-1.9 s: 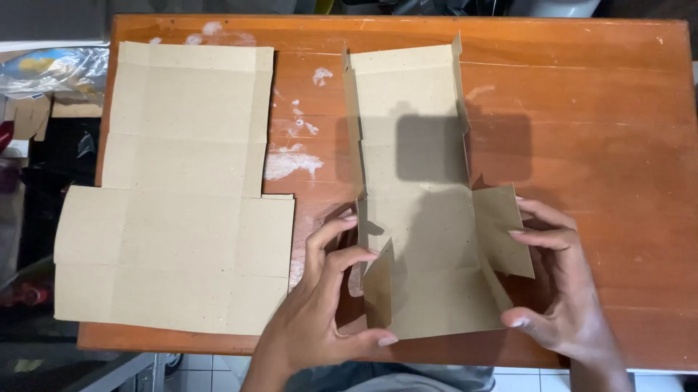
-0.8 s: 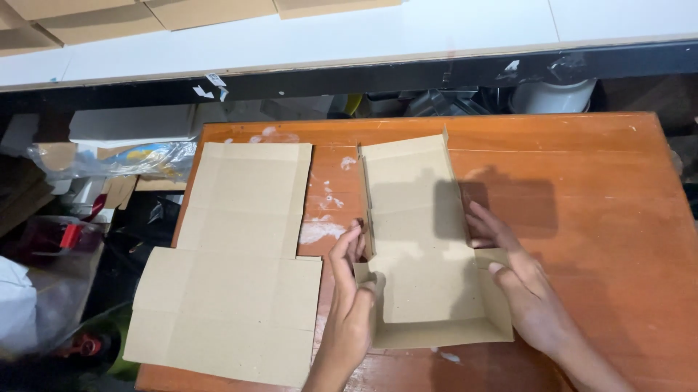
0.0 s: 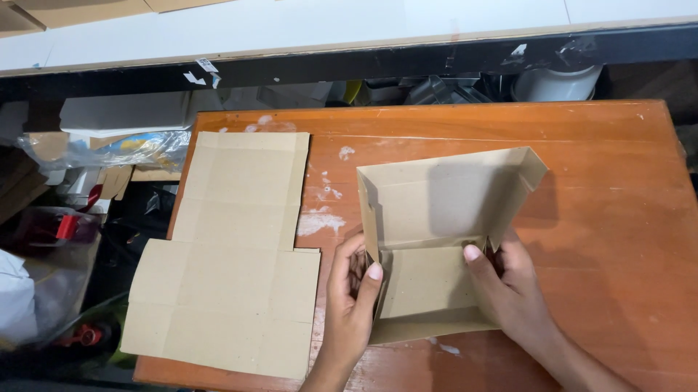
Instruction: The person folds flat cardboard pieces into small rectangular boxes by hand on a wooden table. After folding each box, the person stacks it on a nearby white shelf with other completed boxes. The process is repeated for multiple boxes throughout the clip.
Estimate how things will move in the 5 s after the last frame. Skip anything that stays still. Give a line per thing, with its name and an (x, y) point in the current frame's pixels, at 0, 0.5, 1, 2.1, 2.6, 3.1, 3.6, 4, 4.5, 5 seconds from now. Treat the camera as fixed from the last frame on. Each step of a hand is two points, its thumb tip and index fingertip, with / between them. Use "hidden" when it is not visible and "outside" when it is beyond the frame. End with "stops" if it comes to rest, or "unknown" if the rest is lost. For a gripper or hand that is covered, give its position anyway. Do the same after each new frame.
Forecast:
brown cardboard box blank: (431, 248) (426, 253) (430, 266) (435, 275) (436, 275) (438, 249) (429, 246) (426, 241) (418, 244) (421, 251)
left hand: (376, 265)/(376, 236) (375, 264)/(371, 241) (392, 266)/(375, 243) (348, 283)/(356, 216) (404, 379)/(362, 256) (386, 290)/(360, 225) (374, 269)/(372, 222) (385, 322)/(376, 223) (401, 315)/(374, 230) (402, 312)/(373, 245)
right hand: (472, 247)/(463, 230) (474, 248)/(476, 266) (492, 249)/(478, 250) (522, 278)/(485, 206) (552, 247)/(542, 286) (521, 270)/(519, 204) (511, 246)/(502, 219) (510, 244)/(496, 224) (497, 249)/(492, 235) (511, 273)/(499, 257)

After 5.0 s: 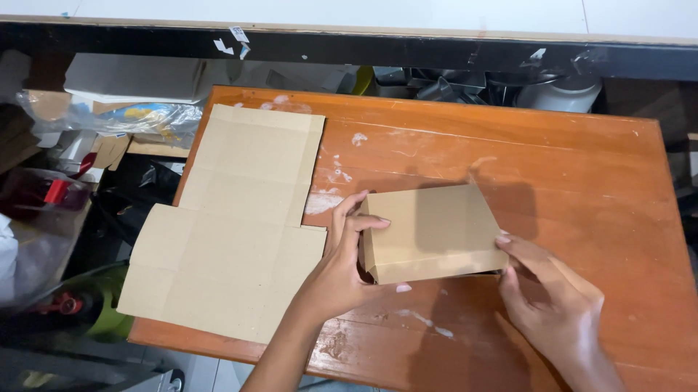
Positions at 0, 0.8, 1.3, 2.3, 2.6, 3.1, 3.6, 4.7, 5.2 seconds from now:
brown cardboard box blank: (433, 233) (428, 246) (426, 245) (431, 248) (432, 246) (436, 262) (421, 250) outside outside
left hand: (408, 290)/(387, 225) (372, 287)/(383, 235) (374, 290)/(389, 226) (380, 284)/(377, 232) (386, 285)/(370, 221) (398, 327)/(399, 196) (381, 306)/(392, 197) unknown
right hand: (515, 261)/(505, 245) (501, 279)/(497, 276) (503, 279)/(497, 272) (481, 289)/(491, 281) (482, 284)/(499, 289) (466, 318)/(469, 194) (482, 321)/(459, 203) outside unknown

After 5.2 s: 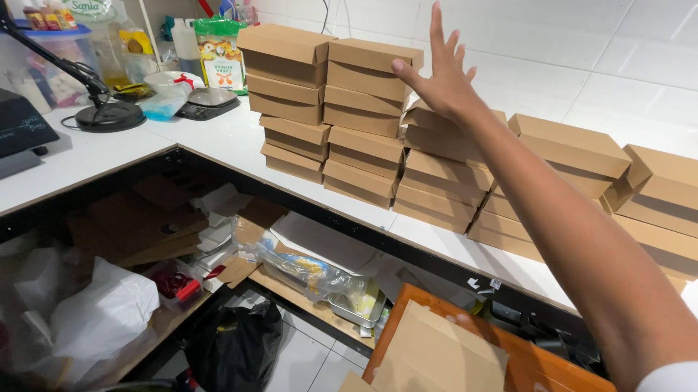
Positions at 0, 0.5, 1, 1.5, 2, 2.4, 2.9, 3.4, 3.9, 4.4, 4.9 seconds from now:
brown cardboard box blank: (436, 365) outside outside outside outside outside outside outside outside outside outside
right hand: (390, 62)/(439, 6) outside outside outside outside outside outside outside outside outside outside

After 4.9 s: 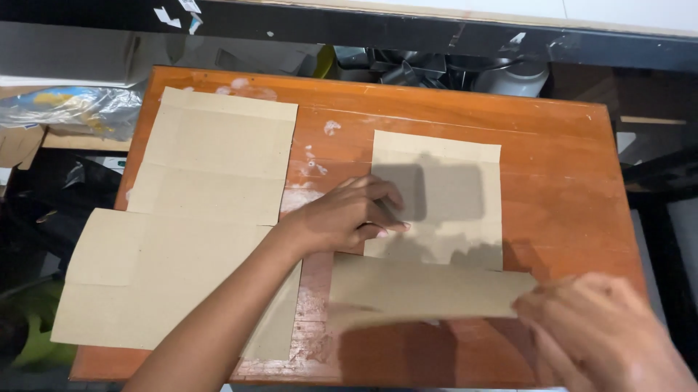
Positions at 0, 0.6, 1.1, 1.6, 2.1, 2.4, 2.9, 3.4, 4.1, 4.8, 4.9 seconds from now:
brown cardboard box blank: (434, 250) (423, 206) (428, 200) (430, 201) (437, 203) (446, 221) (442, 219) (428, 270) (430, 266) (430, 252) (431, 250)
left hand: (385, 234)/(401, 232) (392, 184)/(385, 133) (406, 219)/(410, 172) (407, 217)/(411, 172) (403, 207)/(388, 145) (382, 179)/(391, 152) (389, 181)/(399, 158) (354, 161)/(384, 166) (370, 189)/(376, 157) (374, 185)/(367, 182) (378, 192)/(370, 175)
right hand: (541, 327)/(518, 304) (466, 188)/(455, 158) (458, 246)/(484, 164) (390, 251)/(408, 162) (505, 248)/(548, 171) (495, 274)/(525, 157) (467, 237)/(427, 159) (524, 347)/(502, 334) (526, 347)/(455, 307) (436, 189)/(432, 152) (439, 189)/(440, 153)

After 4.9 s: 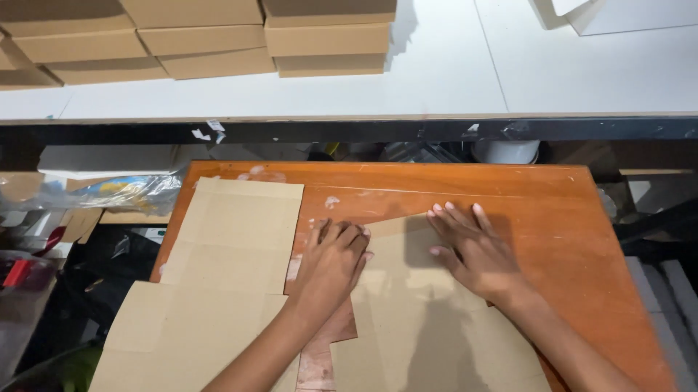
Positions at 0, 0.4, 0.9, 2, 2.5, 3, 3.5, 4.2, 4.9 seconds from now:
brown cardboard box blank: (425, 310) (428, 304) (434, 310) (449, 355) (429, 354) (424, 346) (425, 345) (428, 347) (436, 342)
left hand: (371, 255)/(365, 240) (452, 267)/(432, 221) (399, 273)/(372, 226) (414, 369)/(393, 331) (400, 359)/(384, 313) (396, 349)/(385, 308) (401, 350)/(391, 308) (403, 355)/(387, 310) (419, 314)/(397, 265)
right hand: (429, 250)/(429, 217) (434, 244)/(427, 213) (439, 238)/(432, 215) (488, 283)/(460, 281) (442, 341)/(439, 318) (424, 309)/(407, 278) (434, 320)/(438, 267) (437, 304)/(422, 254) (446, 299)/(445, 245)

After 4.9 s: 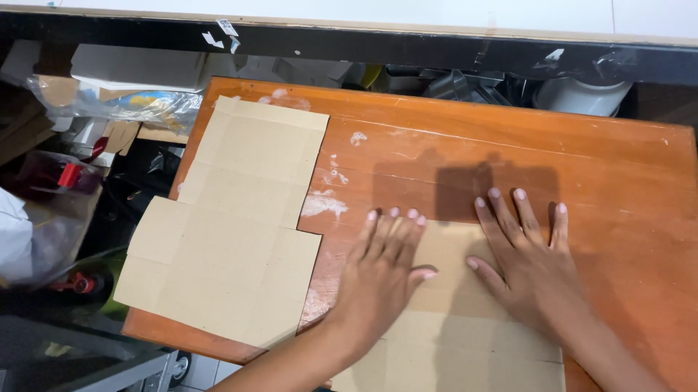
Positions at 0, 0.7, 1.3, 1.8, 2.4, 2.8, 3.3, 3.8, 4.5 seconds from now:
brown cardboard box blank: (449, 303) (475, 304) (472, 306) (471, 309) (469, 294) (480, 311) (483, 259) (480, 255) (471, 251)
left hand: (436, 272)/(420, 218) (455, 321)/(444, 258) (449, 314)/(435, 253) (444, 313)/(432, 257) outside/(406, 375) (373, 383)/(378, 326) (369, 360)/(374, 314) (409, 372)/(385, 311) outside/(444, 365)
right hand: (468, 260)/(479, 202) (494, 250)/(507, 196) (505, 288)/(518, 233) (469, 268)/(482, 216) (499, 261)/(519, 212) (477, 305)/(448, 217) (455, 246)/(442, 195) (449, 237)/(438, 187) (404, 332)/(380, 264)

